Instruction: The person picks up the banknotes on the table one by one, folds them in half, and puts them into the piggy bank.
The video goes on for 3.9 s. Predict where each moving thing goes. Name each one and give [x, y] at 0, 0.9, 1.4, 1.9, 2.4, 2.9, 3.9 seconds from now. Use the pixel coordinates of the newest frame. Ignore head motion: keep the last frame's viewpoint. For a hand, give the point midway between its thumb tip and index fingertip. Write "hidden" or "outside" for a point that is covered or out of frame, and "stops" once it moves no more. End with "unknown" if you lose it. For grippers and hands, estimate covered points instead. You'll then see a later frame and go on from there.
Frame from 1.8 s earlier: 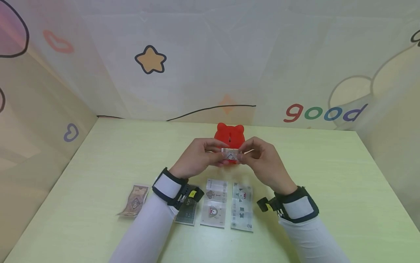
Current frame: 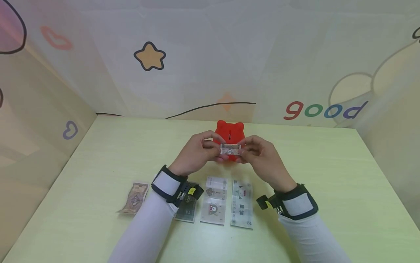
left hand: [225, 146] [226, 148] [225, 148] [231, 150] [231, 152] stops
right hand: [240, 147] [239, 149] [237, 148] [237, 149] [235, 150] [236, 152] [235, 154]

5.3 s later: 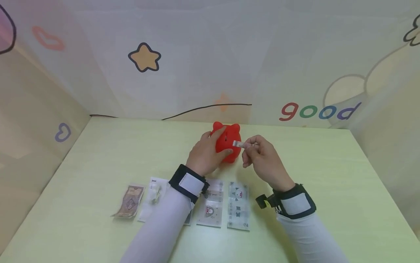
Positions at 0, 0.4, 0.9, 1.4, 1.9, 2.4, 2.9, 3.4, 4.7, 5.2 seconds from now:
brown banknote: [241, 145] [240, 145] [238, 148] [235, 139] [232, 135] hidden hidden hidden hidden hidden
right hand: [244, 145] [240, 146] [239, 148] [237, 138] [231, 132] [227, 130] [227, 127] [229, 129] [227, 133] [227, 135]

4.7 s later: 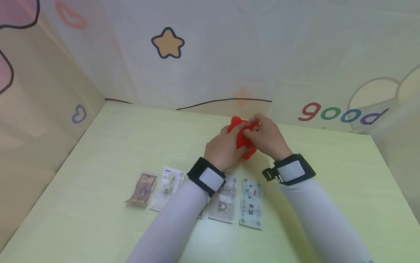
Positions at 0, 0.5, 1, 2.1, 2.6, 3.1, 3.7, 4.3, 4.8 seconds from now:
pale green banknote: [251, 203] [251, 203] [251, 203] [251, 203] [251, 203] [251, 203] [251, 203] [254, 204] [253, 192]
left hand: [247, 136] [247, 136] [247, 136] [247, 136] [241, 133] [251, 163] [253, 176] [253, 175] [252, 167]
right hand: [246, 129] [246, 131] [246, 131] [247, 131] [256, 144] [264, 168] [263, 172] [263, 172] [266, 167]

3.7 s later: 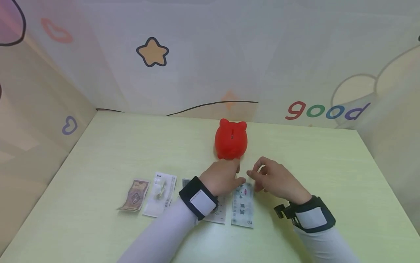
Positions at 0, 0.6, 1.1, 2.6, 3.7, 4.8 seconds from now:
pale green banknote: [243, 204] [244, 203] [243, 191] [230, 143] [230, 141] [231, 149]
left hand: [242, 176] [242, 175] [240, 167] [221, 130] [222, 137] [223, 138]
right hand: [251, 172] [251, 172] [254, 167] [239, 140] stops

